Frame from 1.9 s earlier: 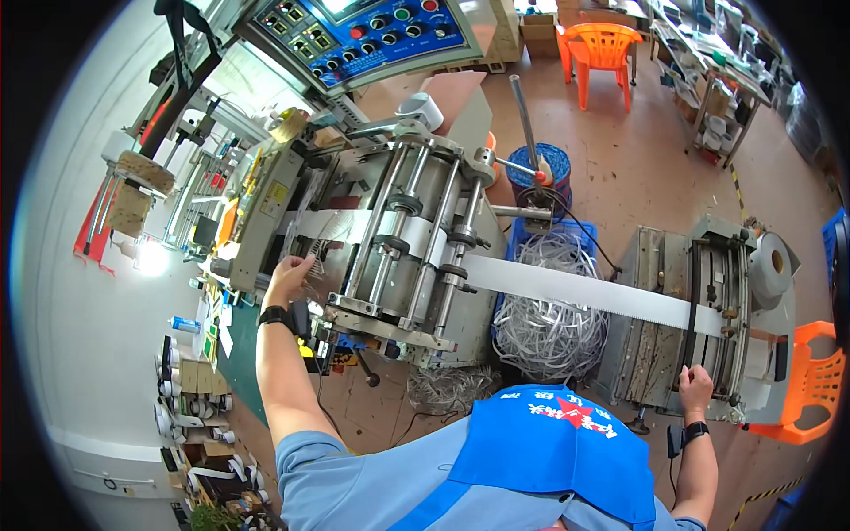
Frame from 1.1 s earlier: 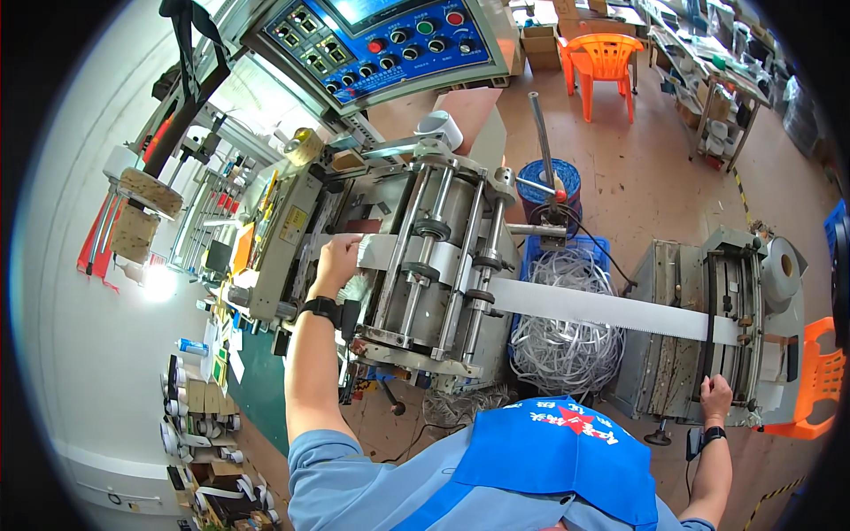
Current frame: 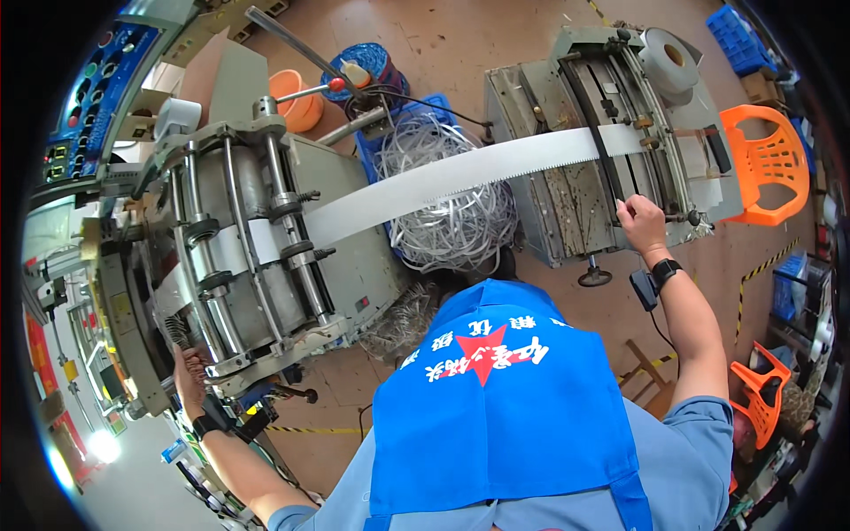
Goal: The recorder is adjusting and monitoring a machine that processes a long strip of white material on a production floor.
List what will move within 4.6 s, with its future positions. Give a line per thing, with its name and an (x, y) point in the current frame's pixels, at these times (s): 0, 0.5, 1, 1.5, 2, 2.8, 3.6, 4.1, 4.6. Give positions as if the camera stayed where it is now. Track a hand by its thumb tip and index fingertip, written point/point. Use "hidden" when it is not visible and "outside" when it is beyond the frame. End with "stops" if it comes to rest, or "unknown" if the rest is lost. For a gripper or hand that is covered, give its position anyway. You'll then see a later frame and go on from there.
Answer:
left hand: (172, 344)/(190, 353) (168, 350)/(188, 351) (175, 344)/(194, 347) (178, 337)/(196, 341) (179, 336)/(195, 343) (186, 345)/(196, 344) (185, 320)/(182, 320) (177, 310)/(177, 304) (172, 341)/(160, 336)

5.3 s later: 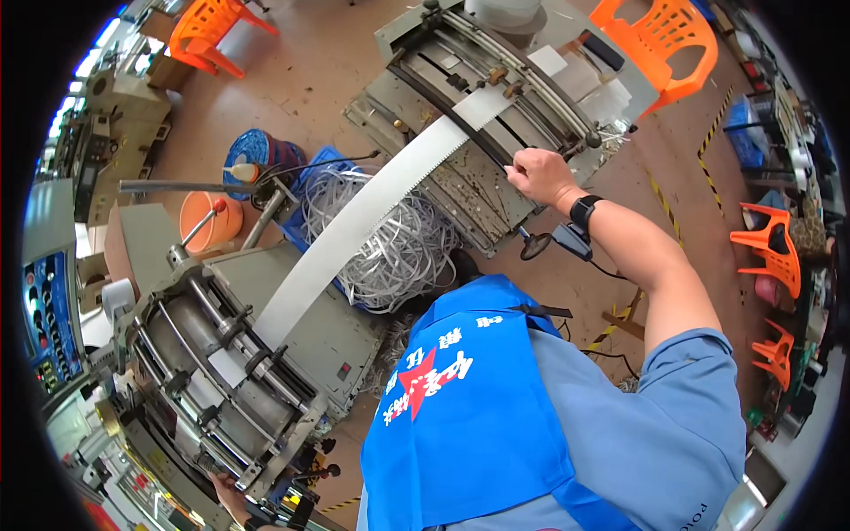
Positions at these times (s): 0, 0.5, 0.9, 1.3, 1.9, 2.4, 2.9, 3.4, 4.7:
clear comb-like plastic offcut strip: (209, 459) (207, 461) (206, 460) (203, 460) (205, 459) (206, 457) (211, 453) (208, 450) (226, 456)
left hand: (207, 472)/(222, 477) (208, 469)/(221, 475) (210, 469)/(223, 475) (210, 465)/(223, 472) (207, 467)/(220, 474) (211, 467)/(226, 474) (216, 462)/(231, 468) (215, 461)/(231, 466) (276, 489)/(273, 492)
right hand: (509, 168)/(524, 171) (509, 169)/(524, 173) (508, 169)/(523, 172) (507, 168)/(520, 171) (509, 168)/(521, 170) (511, 163)/(526, 166) (513, 159)/(529, 162) (514, 157)/(531, 160) (522, 151)/(536, 153)

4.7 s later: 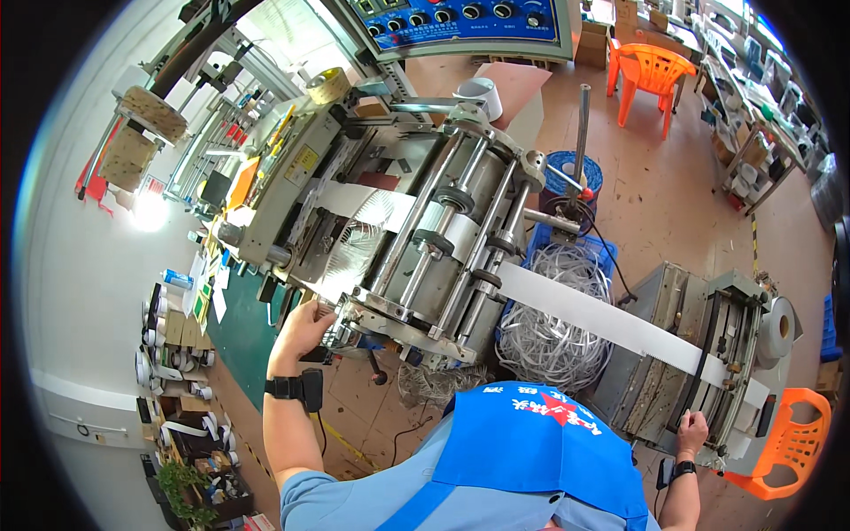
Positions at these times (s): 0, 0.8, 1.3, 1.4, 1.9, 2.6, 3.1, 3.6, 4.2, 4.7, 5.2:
clear comb-like plastic offcut strip: (348, 252) (337, 242) (319, 229) (320, 229) (320, 233) (329, 235) (331, 238) (350, 230) (336, 227) (325, 225) hidden
thin white edge-trim strip: hidden hidden (635, 355) (629, 355) (587, 362) (509, 305) (525, 328) hidden hidden (504, 299) (504, 299)
left hand: (332, 319)/(321, 314) (335, 221)/(340, 215) (292, 231)/(299, 227) (288, 233)/(300, 235) (296, 233)/(311, 250) (302, 239)/(315, 251) (316, 240)/(320, 248) (354, 197)/(355, 190) (320, 212)/(317, 207) (306, 223)/(313, 246) (305, 223)/(310, 242)
right hand: (690, 411)/(691, 421) (641, 409)/(642, 416) (635, 360)/(643, 355) (632, 353)/(635, 349) (558, 388)/(559, 392) (513, 315)/(519, 318) (555, 362)/(560, 363) (588, 423)/(590, 424) (622, 398)/(625, 393) (682, 423)/(684, 436) (687, 418)/(687, 429)

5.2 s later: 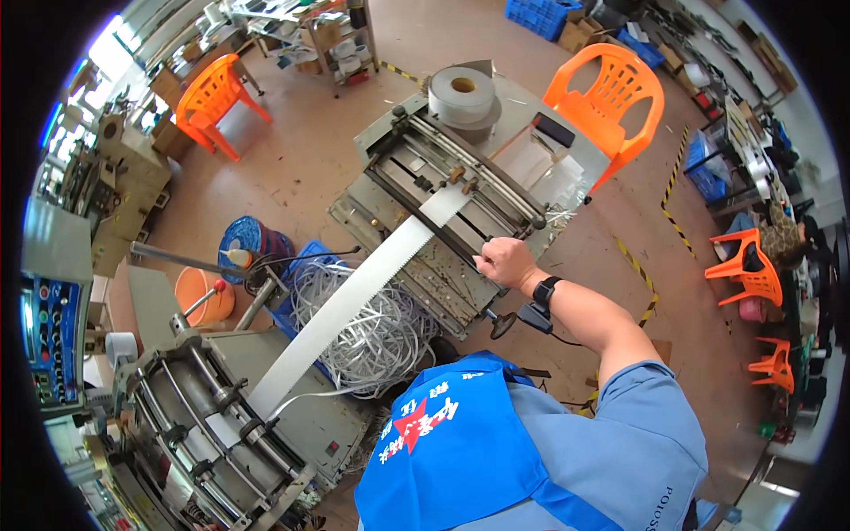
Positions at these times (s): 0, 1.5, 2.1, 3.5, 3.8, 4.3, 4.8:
left hand: (196, 523)/(213, 526) outside/(221, 524) (205, 525)/(219, 518) (192, 503)/(190, 498) (196, 518)/(196, 512) outside/(196, 523) outside/(222, 528)
right hand: (478, 257)/(492, 259) (483, 245)/(496, 247) (483, 244)/(497, 246) (491, 235)/(504, 238) (490, 235)/(502, 238) (396, 327)/(400, 322) (319, 414)/(318, 411)

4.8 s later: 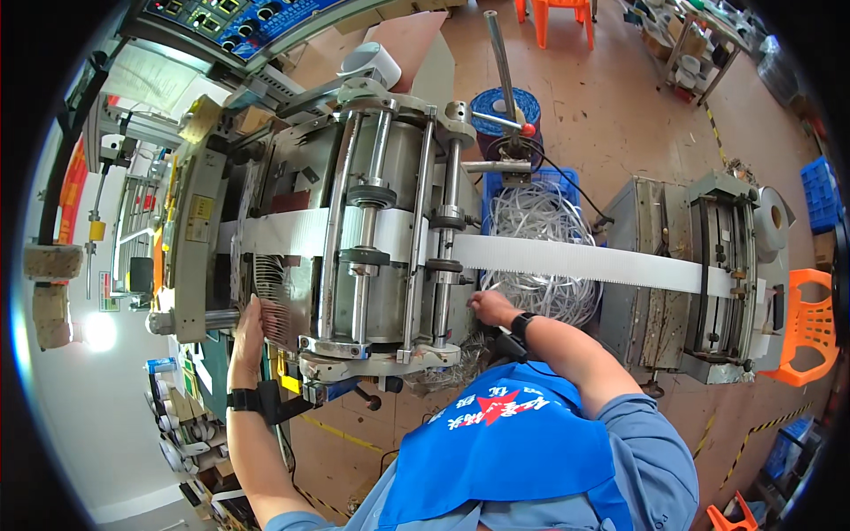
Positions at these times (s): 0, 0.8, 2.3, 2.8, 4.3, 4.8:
thin white edge-trim strip: (475, 292) (491, 332) (482, 266) (482, 266) (482, 266) hidden
left hand: (250, 296)/(273, 305) (255, 296)/(273, 305) (235, 269)/(238, 264) (248, 288)/(261, 297) (255, 289)/(268, 300) (265, 291)/(278, 306)
right hand: (470, 301)/(469, 297) (548, 311)/(542, 300) (674, 326)/(676, 330) (701, 336)/(704, 346) stops

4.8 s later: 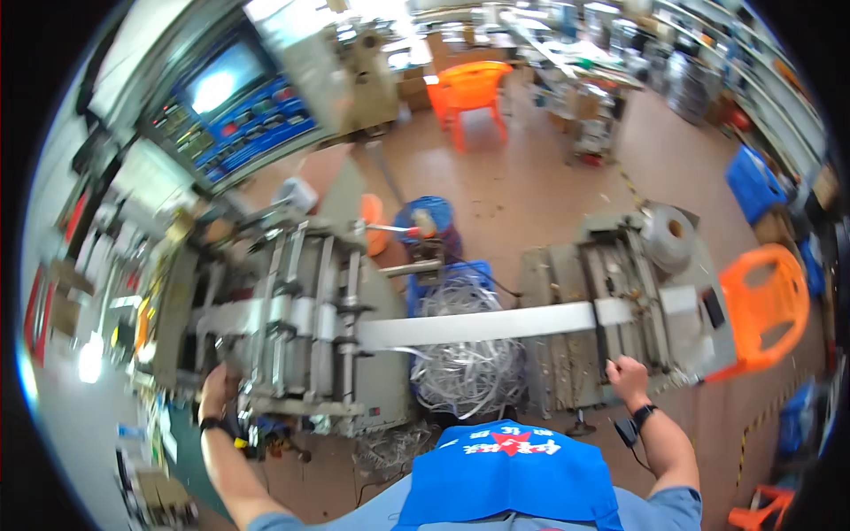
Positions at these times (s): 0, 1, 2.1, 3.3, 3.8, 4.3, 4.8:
clear comb-like plastic offcut strip: hidden (230, 344) (249, 326) (225, 352) (231, 369) (249, 365) (238, 388)
thin white edge-trim strip: hidden hidden hidden hidden (413, 372) (464, 362) hidden
left hand: (223, 363)/(232, 376) (214, 356)/(237, 377) (235, 314)/(235, 312) (221, 380)/(217, 375) (243, 436)/(243, 432) (249, 425)/(253, 420) (220, 448)/(218, 442)
right hand: (611, 363)/(619, 371) (617, 358)/(625, 366) (623, 355)/(631, 362) (529, 376)/(533, 373) (425, 381)/(428, 379) (488, 360)/(496, 358) (495, 387)/(498, 382)

